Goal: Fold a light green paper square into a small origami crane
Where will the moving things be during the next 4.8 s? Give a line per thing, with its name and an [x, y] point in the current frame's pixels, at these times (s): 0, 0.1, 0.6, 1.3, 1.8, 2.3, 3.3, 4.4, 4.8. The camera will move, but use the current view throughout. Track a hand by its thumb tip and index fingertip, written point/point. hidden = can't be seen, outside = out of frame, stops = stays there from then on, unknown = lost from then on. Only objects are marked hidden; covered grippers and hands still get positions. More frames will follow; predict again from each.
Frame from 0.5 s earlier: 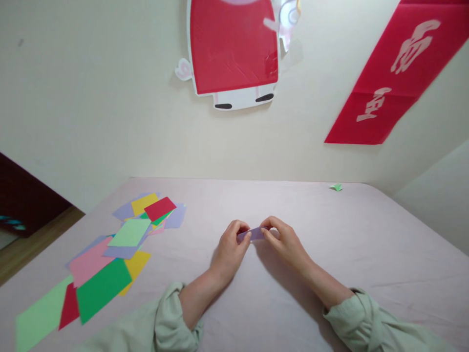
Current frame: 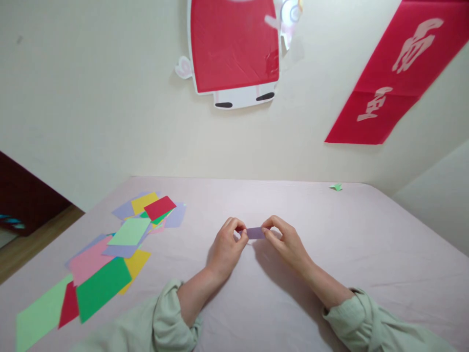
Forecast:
right hand: [265, 230]/[263, 234] [267, 229]/[265, 232] [263, 230]/[257, 231] [258, 233]/[254, 237] [258, 228]/[261, 237] [258, 229]/[263, 237] [257, 231]/[262, 238] [257, 229]/[260, 237] [258, 235]/[259, 241]

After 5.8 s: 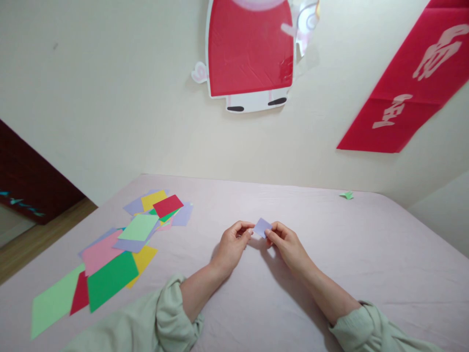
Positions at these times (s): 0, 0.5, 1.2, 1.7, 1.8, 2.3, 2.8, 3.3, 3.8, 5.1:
left hand: [253, 231]/[255, 228] [254, 232]/[254, 235] [252, 232]/[253, 230] [252, 233]/[253, 233] [253, 234]/[255, 235] [255, 235]/[254, 237] [254, 235]/[255, 238] [256, 238]/[257, 240] [255, 236]/[256, 238] [257, 237]/[261, 239]
right hand: [265, 230]/[268, 237] [264, 230]/[267, 236] [263, 232]/[265, 236] [263, 235]/[260, 232] [264, 233]/[261, 234] [265, 233]/[262, 238] [262, 232]/[259, 231] [263, 232]/[260, 239] [264, 231]/[260, 240] [262, 233]/[258, 235]

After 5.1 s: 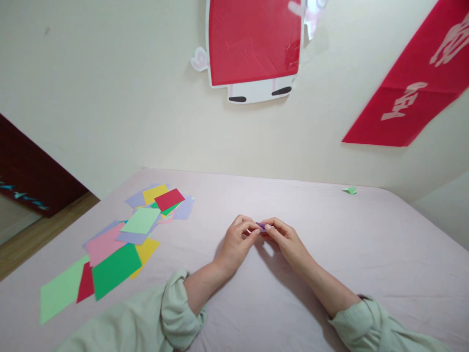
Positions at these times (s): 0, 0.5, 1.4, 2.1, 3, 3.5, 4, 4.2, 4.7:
small lavender folded paper: [261, 227] [260, 227] [263, 232] [261, 233] [261, 234] [265, 235] [262, 229] [263, 228] [261, 238]
right hand: [263, 226]/[260, 229] [263, 227]/[261, 232] [264, 226]/[264, 237] [266, 229]/[263, 232] [267, 229]/[265, 231] [267, 234]/[264, 235] [266, 229]/[268, 232] [268, 226]/[270, 231] [267, 231]/[266, 235]

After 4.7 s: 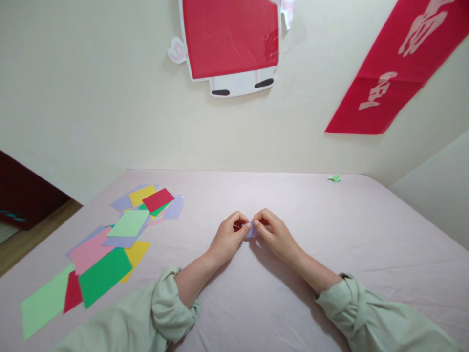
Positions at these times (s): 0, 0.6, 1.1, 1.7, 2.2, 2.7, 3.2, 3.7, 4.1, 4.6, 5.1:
small lavender folded paper: [251, 230] [251, 231] [248, 227] [246, 226] [246, 228] [250, 226] [248, 224] [242, 219] [242, 219] [244, 227] [247, 220]
left hand: [250, 226]/[248, 228] [250, 227]/[250, 230] [243, 220]/[243, 223] [248, 222]/[248, 224] [246, 227]/[249, 230] [240, 220]/[244, 221] [243, 219]/[244, 224] [239, 213]/[238, 217] [238, 213]/[238, 217] [244, 217]/[244, 218] [244, 218]/[246, 220]

